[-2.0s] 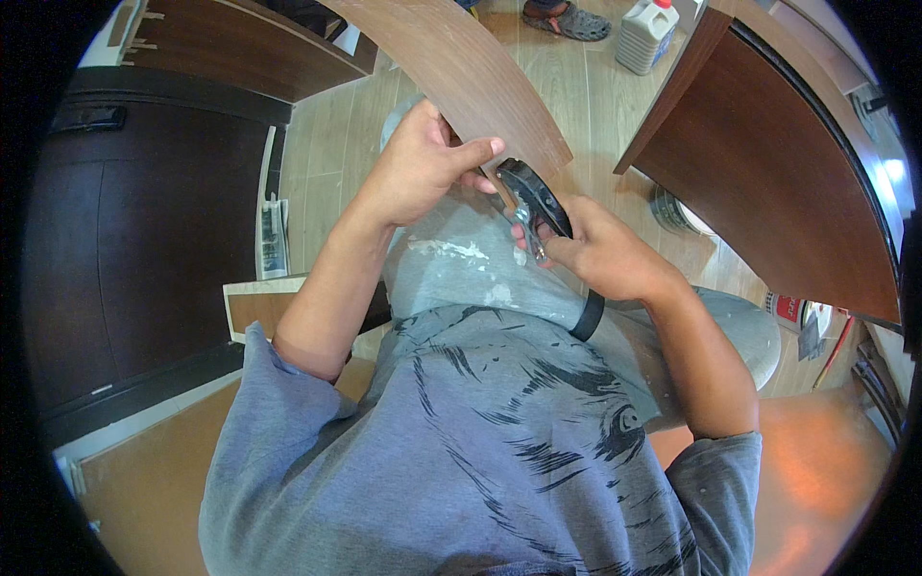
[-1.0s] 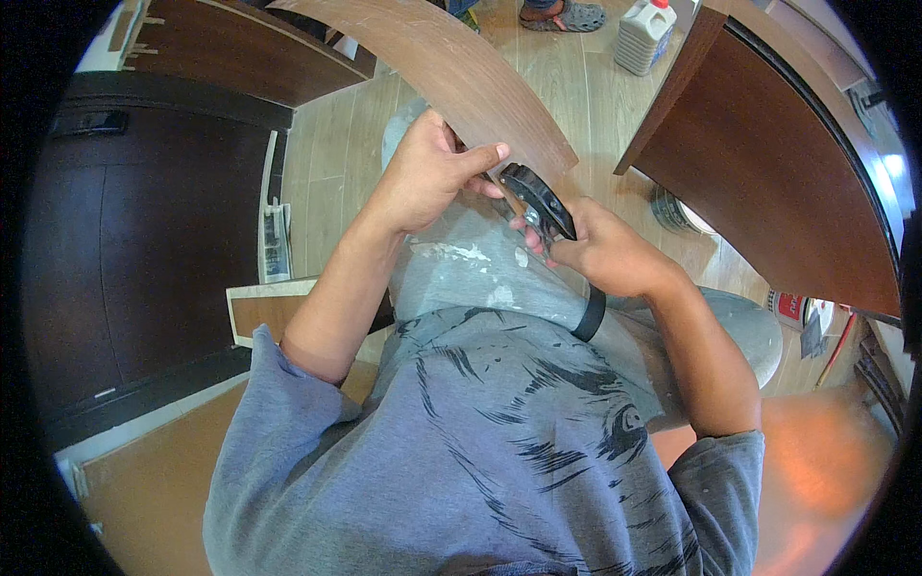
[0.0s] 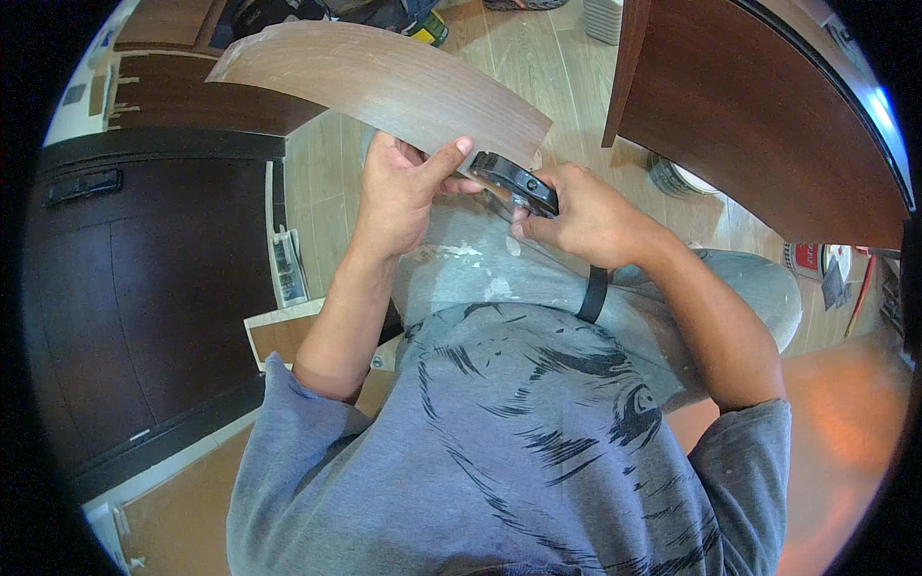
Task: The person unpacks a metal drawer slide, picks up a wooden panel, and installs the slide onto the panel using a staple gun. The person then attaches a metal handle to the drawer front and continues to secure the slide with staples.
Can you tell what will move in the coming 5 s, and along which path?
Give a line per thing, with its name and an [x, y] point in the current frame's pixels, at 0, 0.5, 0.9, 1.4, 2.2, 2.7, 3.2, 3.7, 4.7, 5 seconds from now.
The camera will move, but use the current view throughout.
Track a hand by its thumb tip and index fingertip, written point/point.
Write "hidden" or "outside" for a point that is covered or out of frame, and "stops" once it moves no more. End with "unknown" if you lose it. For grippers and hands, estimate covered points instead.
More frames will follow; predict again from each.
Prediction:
wood-grain laminate strip: [389, 79] [397, 94] [397, 91] [385, 72] [373, 56] [336, 26] [318, 36] [291, 73] [256, 126] [264, 122]
black and metal hand punch (stapler-like tool): [513, 186] [512, 187] [512, 184] [558, 164] [647, 221] [618, 199] [790, 335] [708, 246] hidden hidden
left hand: [466, 137]/[454, 115] [467, 142]/[460, 124] [466, 139]/[456, 119] [474, 120]/[454, 97] [367, 84]/[367, 84] [345, 27]/[362, 23] [324, 35]/[336, 42] [315, 62]/[317, 83] [304, 101]/[304, 122] [310, 97]/[310, 118]
right hand: [521, 226]/[535, 220] [510, 242]/[536, 222] [503, 245]/[543, 229] [576, 213]/[550, 181] [647, 234]/[659, 225] [570, 201]/[577, 197] [766, 373]/[787, 334] [702, 256]/[714, 252] [678, 233]/[688, 233] [694, 177]/[701, 180]

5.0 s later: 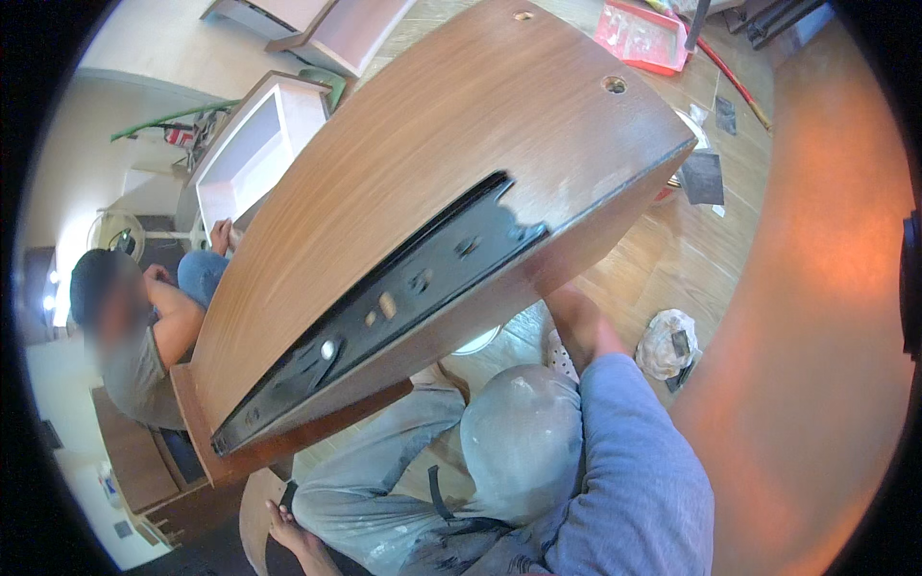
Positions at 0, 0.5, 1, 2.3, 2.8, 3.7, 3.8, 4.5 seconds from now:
wood-grain laminate strip: [259, 518] [249, 467] [341, 390] [380, 440] stops
black and metal hand punch (stapler-like tool): hidden [658, 350] outside [332, 518] [334, 501] [330, 532] [323, 530] [330, 511]
left hand: [264, 500]/[276, 508] [261, 457]/[260, 450] [358, 363]/[362, 366] [309, 518]/[304, 505] [299, 501]/[305, 487] [309, 523]/[305, 508] [307, 525]/[303, 510] [306, 513]/[313, 502]
right hand: [519, 258]/[528, 246] [654, 290]/[653, 299] [360, 567]/[371, 557] [311, 517]/[299, 496] [312, 504]/[314, 493] [314, 524]/[302, 526] [310, 528]/[301, 523] [310, 510]/[306, 502]

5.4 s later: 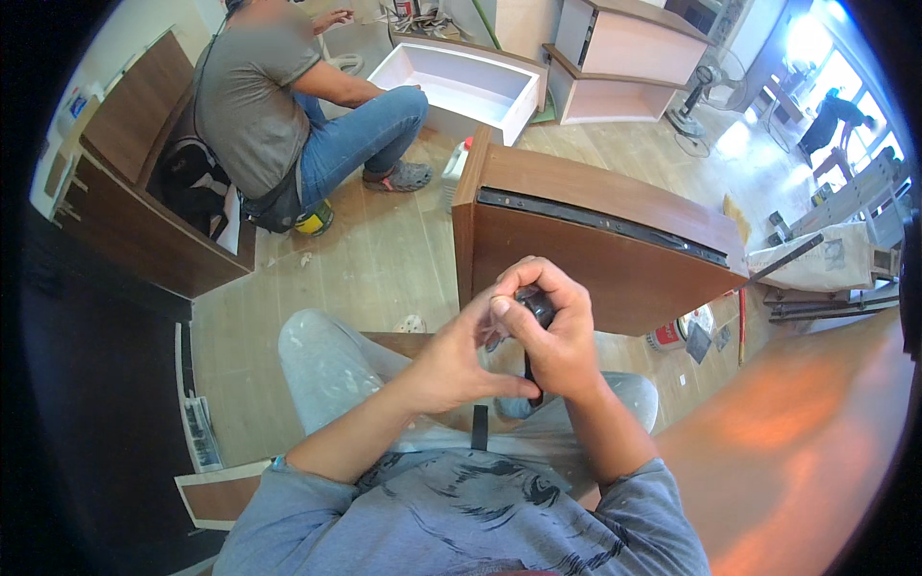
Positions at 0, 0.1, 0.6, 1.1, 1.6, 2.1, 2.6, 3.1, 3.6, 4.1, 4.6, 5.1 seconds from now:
black and metal hand punch (stapler-like tool): [530, 314] [523, 312] [409, 159] [452, 165] [452, 167] [452, 168] [452, 166] [452, 170] [454, 170] [459, 174] stops
left hand: [530, 377]/[520, 295] [538, 385]/[531, 300] [429, 135]/[434, 125] [479, 140]/[489, 135] [479, 140]/[485, 136] [481, 143]/[485, 137] [480, 143]/[484, 134] [478, 142]/[483, 137] [481, 138]/[486, 142] [486, 142]/[487, 145] [488, 137]/[490, 143] [489, 133]/[491, 142]
right hand: [496, 307]/[499, 299] [495, 297]/[496, 290] [515, 178]/[521, 184] [499, 191]/[502, 188] [499, 193]/[502, 188] [514, 197]/[503, 193] [510, 215]/[497, 203] [510, 189]/[505, 189] [499, 191]/[505, 188] [503, 199]/[513, 191] [513, 193]/[513, 187] [515, 187]/[513, 182]

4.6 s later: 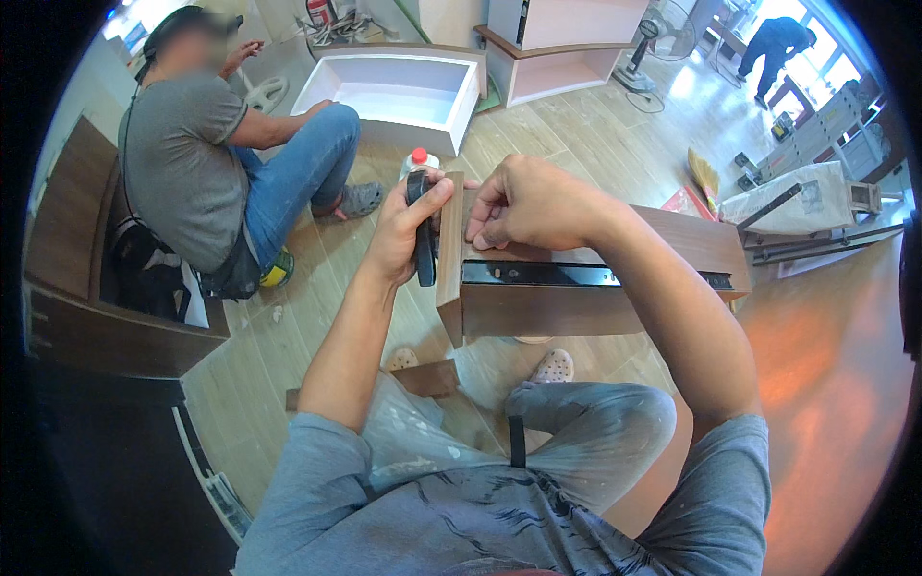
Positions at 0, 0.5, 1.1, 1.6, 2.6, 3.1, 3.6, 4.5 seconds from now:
black and metal hand punch (stapler-like tool): [424, 228] [424, 223] [423, 223] [404, 219] [530, 210] [545, 178] [538, 142] [558, 218]
left hand: [447, 180]/[449, 181] [447, 174]/[449, 179] [443, 178]/[444, 183] [406, 163]/[426, 166] [561, 174]/[591, 170] [452, 161]/[450, 130] [524, 241]/[504, 192] [459, 186]/[456, 152]
right hand: [489, 244]/[488, 234] [490, 236]/[485, 227] [483, 234]/[489, 227] [498, 218]/[490, 212] [533, 232]/[517, 218] [528, 197]/[536, 181] [549, 141]/[565, 78] [531, 216]/[557, 177]

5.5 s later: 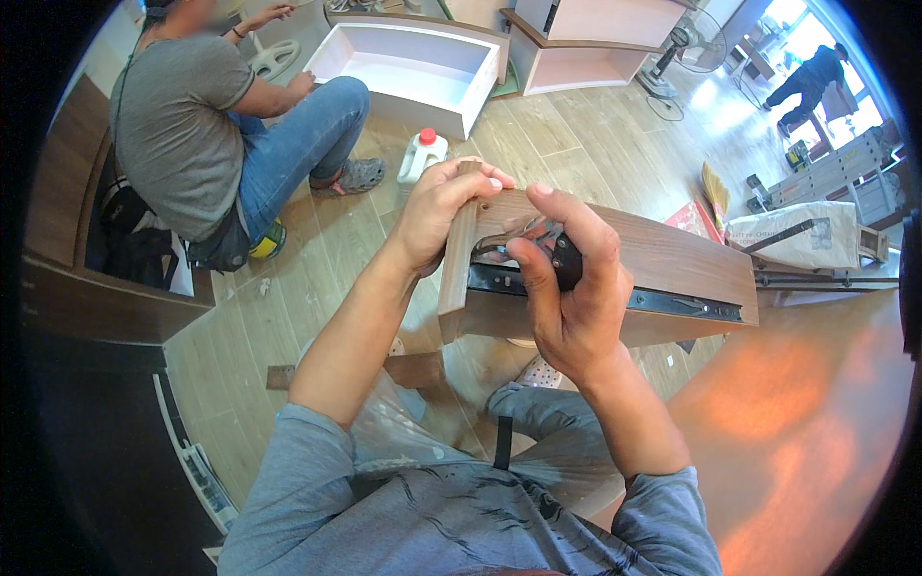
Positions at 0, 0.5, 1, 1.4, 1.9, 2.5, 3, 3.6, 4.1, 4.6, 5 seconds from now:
right hand: [512, 248]/[553, 195] [523, 245]/[570, 191] [518, 243]/[558, 186] [516, 245]/[552, 193] [513, 247]/[556, 188] [517, 244]/[555, 184] [518, 242]/[556, 181] [514, 240]/[554, 174] [513, 244]/[551, 179] [522, 236]/[556, 173] [523, 238]/[562, 172]

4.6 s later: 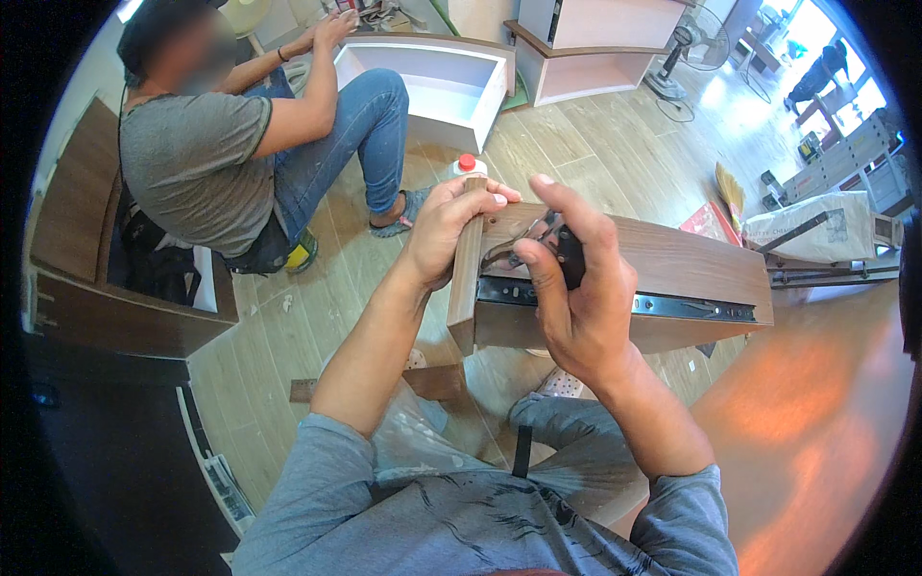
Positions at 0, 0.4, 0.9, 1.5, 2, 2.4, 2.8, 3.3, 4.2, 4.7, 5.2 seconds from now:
black and metal hand punch (stapler-like tool): [552, 246] [551, 250] [552, 249] [548, 252] [559, 246] [560, 246] [549, 253] [553, 248] [551, 245] [534, 251] [639, 288]
left hand: [495, 196]/[513, 199] [494, 195]/[513, 196] [495, 196]/[512, 197] [496, 197]/[515, 200] [497, 197]/[514, 201] [496, 198]/[515, 200] [495, 198]/[513, 199] [497, 196]/[515, 198] [494, 196]/[513, 198] [493, 195]/[510, 193] [479, 197]/[497, 179]
right hand: [525, 245]/[552, 183] [525, 247]/[558, 182] [533, 243]/[563, 177] [523, 255]/[552, 191] [524, 250]/[556, 185] [525, 249]/[555, 183] [513, 258]/[539, 190] [518, 253]/[542, 185] [518, 249]/[538, 178] [509, 254]/[525, 185] [611, 317]/[605, 248]

